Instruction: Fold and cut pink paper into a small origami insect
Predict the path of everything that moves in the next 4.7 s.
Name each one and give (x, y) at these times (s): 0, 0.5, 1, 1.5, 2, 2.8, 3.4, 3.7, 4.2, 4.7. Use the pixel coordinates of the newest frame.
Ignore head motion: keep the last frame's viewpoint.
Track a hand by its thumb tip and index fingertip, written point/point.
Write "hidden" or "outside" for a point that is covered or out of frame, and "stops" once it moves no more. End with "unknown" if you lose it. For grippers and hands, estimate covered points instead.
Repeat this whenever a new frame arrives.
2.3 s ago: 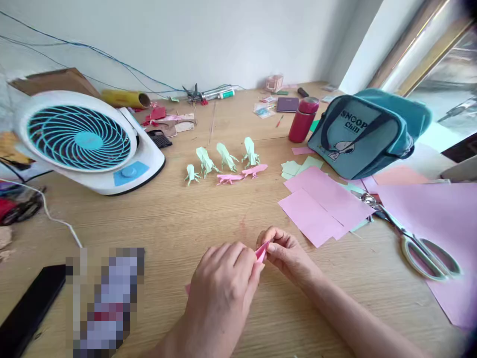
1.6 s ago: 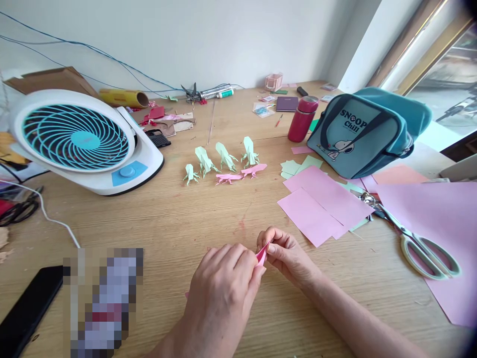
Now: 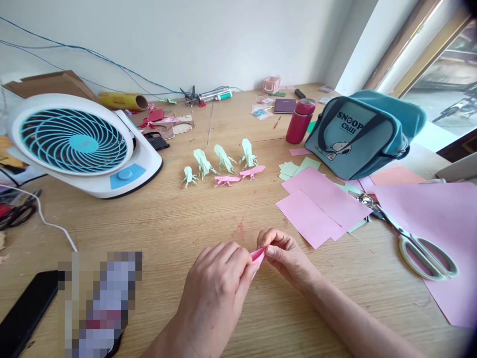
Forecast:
folded pink paper: (256, 257) (255, 257) (247, 258) (245, 259) (245, 259) (247, 263) (248, 263) (246, 273) (234, 273) (235, 279)
left hand: (251, 260)/(247, 280) (251, 259)/(246, 280) (237, 251)/(235, 268) (232, 247)/(231, 267) (237, 247)/(230, 266) (246, 252)/(246, 264) (243, 252)/(246, 265) (253, 255)/(249, 267) (230, 260)/(232, 269) (231, 263)/(230, 275)
right hand: (266, 250)/(266, 250) (267, 251)/(269, 252) (266, 243)/(271, 252) (267, 239)/(271, 249) (269, 238)/(273, 249) (260, 248)/(262, 249) (260, 246)/(264, 252) (255, 259)/(259, 263) (258, 254)/(265, 263) (255, 262)/(262, 266)

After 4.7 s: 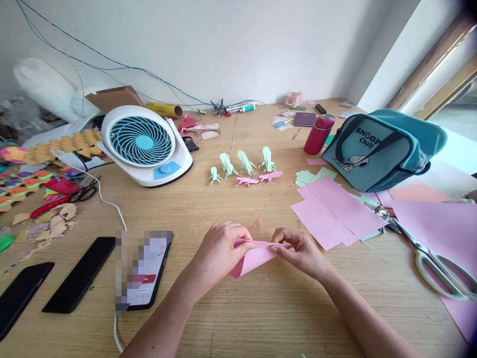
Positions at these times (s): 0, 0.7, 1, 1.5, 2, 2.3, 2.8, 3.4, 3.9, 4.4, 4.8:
folded pink paper: (253, 258) (261, 268) (263, 266) (263, 261) (263, 261) (263, 261) (262, 260) (263, 261) (261, 259) (259, 257) (264, 259)
left hand: (251, 244)/(250, 253) (262, 251)/(261, 256) (261, 249)/(260, 249) (262, 268)/(267, 257) (260, 274)/(266, 254) (260, 274)/(266, 254) (261, 274)/(266, 257) (261, 275)/(266, 256) (263, 287)/(268, 260) (266, 296)/(269, 263) (267, 306)/(271, 267)
right hand: (271, 247)/(276, 253) (272, 257)/(278, 262) (272, 254)/(268, 255) (274, 257)/(268, 260) (275, 258)/(269, 262) (275, 258)/(269, 262) (274, 259)/(270, 264) (274, 259)/(270, 263) (275, 259)/(264, 257) (275, 269)/(267, 261) (300, 264)/(287, 255)

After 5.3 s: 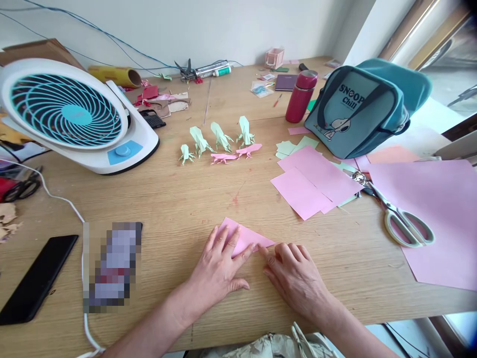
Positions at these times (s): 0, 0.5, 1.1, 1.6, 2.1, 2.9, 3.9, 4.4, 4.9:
folded pink paper: (243, 238) (242, 239) (233, 236) (227, 239) (227, 241) (226, 242) (228, 244) (227, 245) (233, 242)
left hand: (245, 286)/(255, 244) (245, 288)/(255, 246) (249, 289)/(254, 245) (263, 299)/(258, 253) (271, 307)/(256, 255) (264, 309)/(247, 256) (241, 302)/(224, 265) (228, 295)/(222, 268) (230, 253)/(216, 232)
right hand: (266, 267)/(261, 251) (272, 262)/(265, 245) (245, 225)/(237, 228) (248, 229)/(236, 229) (250, 231)/(236, 229) (247, 229)/(234, 228) (246, 227)/(235, 229) (245, 226)/(233, 227) (250, 223)/(241, 224)

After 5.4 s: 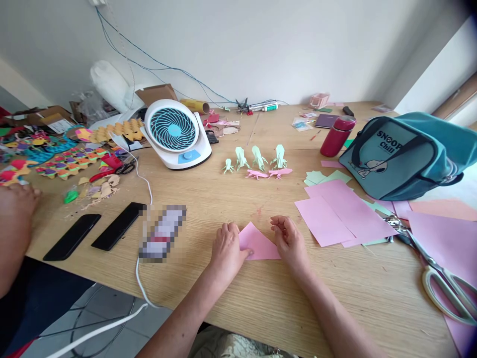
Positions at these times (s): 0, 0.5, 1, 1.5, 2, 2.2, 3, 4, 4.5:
folded pink paper: (256, 244) (252, 238) (264, 223) (263, 217) (265, 218) (265, 217) (265, 231) (265, 227) (266, 233)
left hand: (247, 250)/(240, 236) (246, 243)/(248, 239) (253, 227)/(255, 224) (261, 225)/(260, 232) (265, 231)/(260, 238) (266, 231)/(258, 240) (248, 240)/(257, 234) (246, 244)/(255, 233) (251, 245)/(256, 235)
right hand: (278, 227)/(272, 223) (269, 230)/(269, 220) (277, 222)/(277, 231) (261, 235)/(264, 242) (259, 238)/(271, 249) (259, 237)/(273, 249) (268, 263)/(258, 255) (263, 251)/(255, 247) (271, 275)/(260, 257)

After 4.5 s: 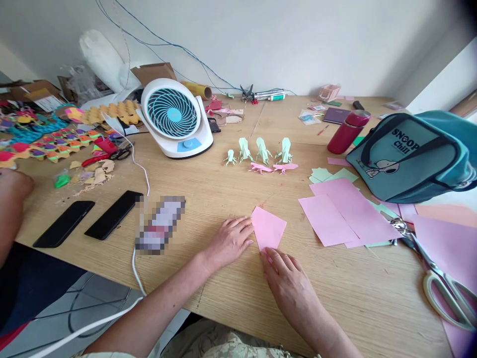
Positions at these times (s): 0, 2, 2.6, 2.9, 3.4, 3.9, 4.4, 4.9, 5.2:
folded pink paper: (268, 230) (267, 234) (270, 236) (270, 239) (267, 239) (266, 240) (274, 213) (281, 212) (280, 213)
left hand: (251, 241)/(257, 231) (255, 215)/(252, 212) (266, 240)/(262, 211) (265, 240)/(260, 211) (264, 236)/(266, 216) (261, 233)/(262, 224) (270, 212)/(268, 209) (277, 211)/(271, 208) (257, 199)/(264, 202)
right hand: (271, 272)/(261, 254) (277, 297)/(264, 282) (285, 289)/(275, 289) (285, 288)/(274, 287) (289, 288)/(277, 287) (290, 287)/(278, 287) (301, 232)/(304, 217) (279, 221)/(276, 229) (286, 220)/(281, 227)

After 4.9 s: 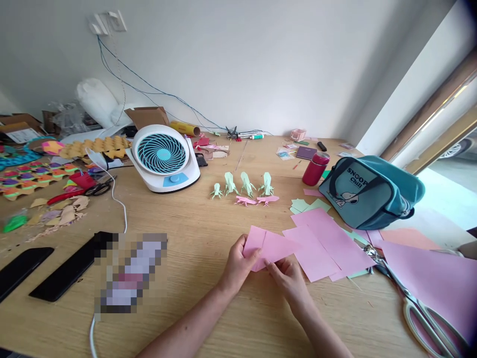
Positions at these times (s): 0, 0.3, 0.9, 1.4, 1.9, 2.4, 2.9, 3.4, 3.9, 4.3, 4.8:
folded pink paper: (267, 247) (266, 249) (275, 250) (276, 252) (273, 256) (274, 254) (277, 251) (275, 257) (274, 257) (276, 264) (281, 263)
left hand: (263, 247)/(257, 242) (244, 235)/(251, 236) (258, 245)/(256, 252) (273, 251)/(272, 249) (271, 248)/(272, 250) (272, 246)/(272, 250) (271, 249)/(270, 250) (271, 247)/(271, 250) (270, 249)/(270, 250) (271, 252)/(274, 256) (265, 246)/(271, 256)
right hand: (265, 258)/(264, 266) (272, 256)/(268, 263) (295, 256)/(284, 263) (284, 255)/(286, 263) (285, 252)/(285, 263) (293, 250)/(290, 256) (297, 250)/(296, 252) (296, 252)/(297, 254) (294, 254)/(295, 256) (295, 257)/(294, 260) (301, 257)/(298, 261)

